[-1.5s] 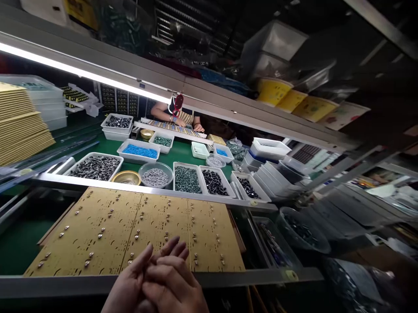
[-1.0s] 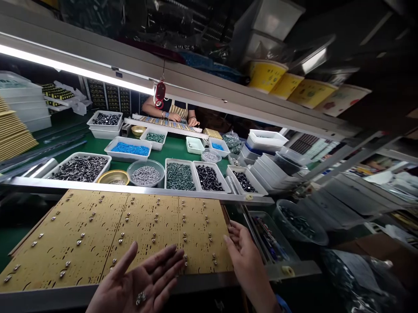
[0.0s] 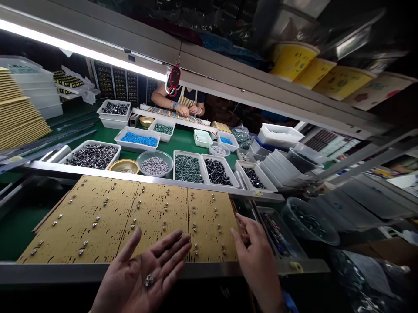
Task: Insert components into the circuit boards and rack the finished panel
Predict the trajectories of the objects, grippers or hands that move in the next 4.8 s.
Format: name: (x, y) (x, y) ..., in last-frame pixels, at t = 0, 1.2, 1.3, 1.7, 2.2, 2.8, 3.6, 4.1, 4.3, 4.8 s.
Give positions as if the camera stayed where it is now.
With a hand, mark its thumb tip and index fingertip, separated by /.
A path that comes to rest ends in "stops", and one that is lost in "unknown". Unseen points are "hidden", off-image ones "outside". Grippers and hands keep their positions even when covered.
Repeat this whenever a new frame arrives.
handful of small metal clips: (148, 281) (146, 274) (144, 277) (145, 280) (142, 285) (144, 284) (145, 281) (138, 286) stops
left hand: (150, 229)/(183, 231) (138, 227)/(176, 227) (138, 228)/(177, 227) (140, 227)/(177, 227) stops

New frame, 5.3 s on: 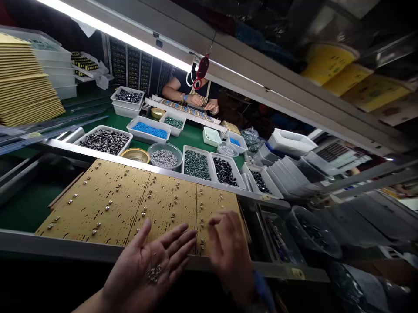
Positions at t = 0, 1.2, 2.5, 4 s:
handful of small metal clips: (154, 274) (154, 272) (155, 274) (156, 262)
left hand: (154, 219)/(191, 224) (157, 220)/(189, 232) (155, 220)/(192, 225) (154, 218)/(187, 222)
right hand: (212, 225)/(208, 230) (163, 248)/(157, 258) (228, 202)/(227, 206) (166, 277)/(150, 265)

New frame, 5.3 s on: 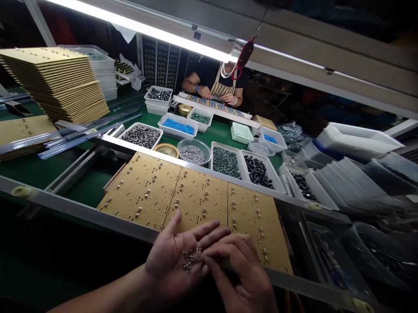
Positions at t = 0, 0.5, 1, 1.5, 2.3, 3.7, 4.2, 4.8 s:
handful of small metal clips: (191, 258) (190, 259) (189, 261) (190, 260) (190, 263) (176, 252) stops
left hand: (182, 210)/(219, 222) (182, 211)/(219, 223) (183, 211)/(219, 223) (182, 211)/(218, 224) (183, 213)/(225, 226) (173, 206)/(208, 211) (170, 205)/(209, 212) (169, 205)/(209, 212)
right hand: (214, 257)/(210, 260) (209, 262)/(204, 269) (207, 265)/(199, 268) (206, 261)/(203, 267) (268, 198)/(267, 203) (192, 250)/(185, 255) (243, 229)/(240, 234) (243, 234)/(239, 240)

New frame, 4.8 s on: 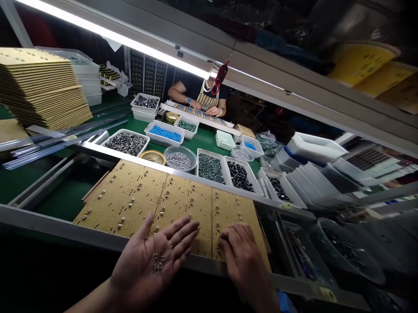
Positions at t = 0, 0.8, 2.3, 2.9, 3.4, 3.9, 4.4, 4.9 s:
right hand: (226, 237)/(223, 244) (171, 249)/(162, 252) (178, 248)/(168, 256) (183, 247)/(179, 253) (223, 201)/(222, 207) (204, 223)/(202, 226) (194, 230)/(190, 238) (222, 188)/(220, 192)

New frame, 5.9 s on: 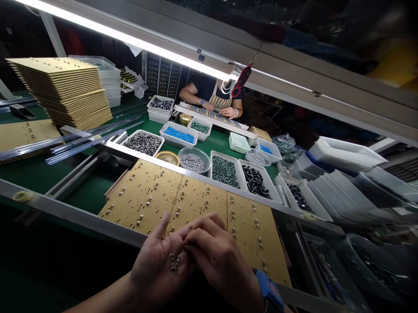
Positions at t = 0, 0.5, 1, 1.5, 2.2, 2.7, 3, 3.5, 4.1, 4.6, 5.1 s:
handful of small metal clips: (174, 261) (175, 264) (160, 253) (160, 254) (162, 252) (158, 254) stops
left hand: (174, 213)/(210, 218) (174, 215)/(208, 220) (150, 208)/(191, 208) stops
right hand: (191, 242)/(187, 254) (201, 248)/(196, 256) (212, 230)/(209, 238) (210, 230)/(207, 238) (194, 248)/(189, 250) (176, 241)/(171, 248) (194, 227)/(191, 234) (211, 212)/(208, 218) (204, 212)/(203, 218) (171, 241)/(167, 252) (212, 195)/(210, 201)

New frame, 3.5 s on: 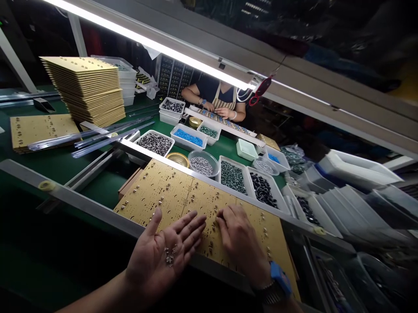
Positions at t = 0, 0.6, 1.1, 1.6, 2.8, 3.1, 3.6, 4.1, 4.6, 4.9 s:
handful of small metal clips: (170, 255) (170, 254) (169, 255) (169, 256) (169, 254) (170, 254) (169, 254) (168, 257) (153, 246) (152, 246)
left hand: (162, 209)/(199, 212) (162, 208)/(199, 210) (163, 210)/(202, 213) (162, 208)/(200, 211) (162, 210)/(197, 212) (164, 209)/(197, 211) (163, 210)/(198, 211) (163, 209)/(199, 210) (145, 201)/(185, 201) (145, 201)/(184, 200)
right hand: (221, 217)/(218, 223) (215, 217)/(214, 223) (184, 243)/(180, 253) (222, 200)/(220, 206) (180, 245)/(175, 252) (186, 239)/(178, 243) (182, 240)/(178, 249) (210, 210)/(207, 217) (224, 189)/(220, 194) (224, 188)/(221, 192)

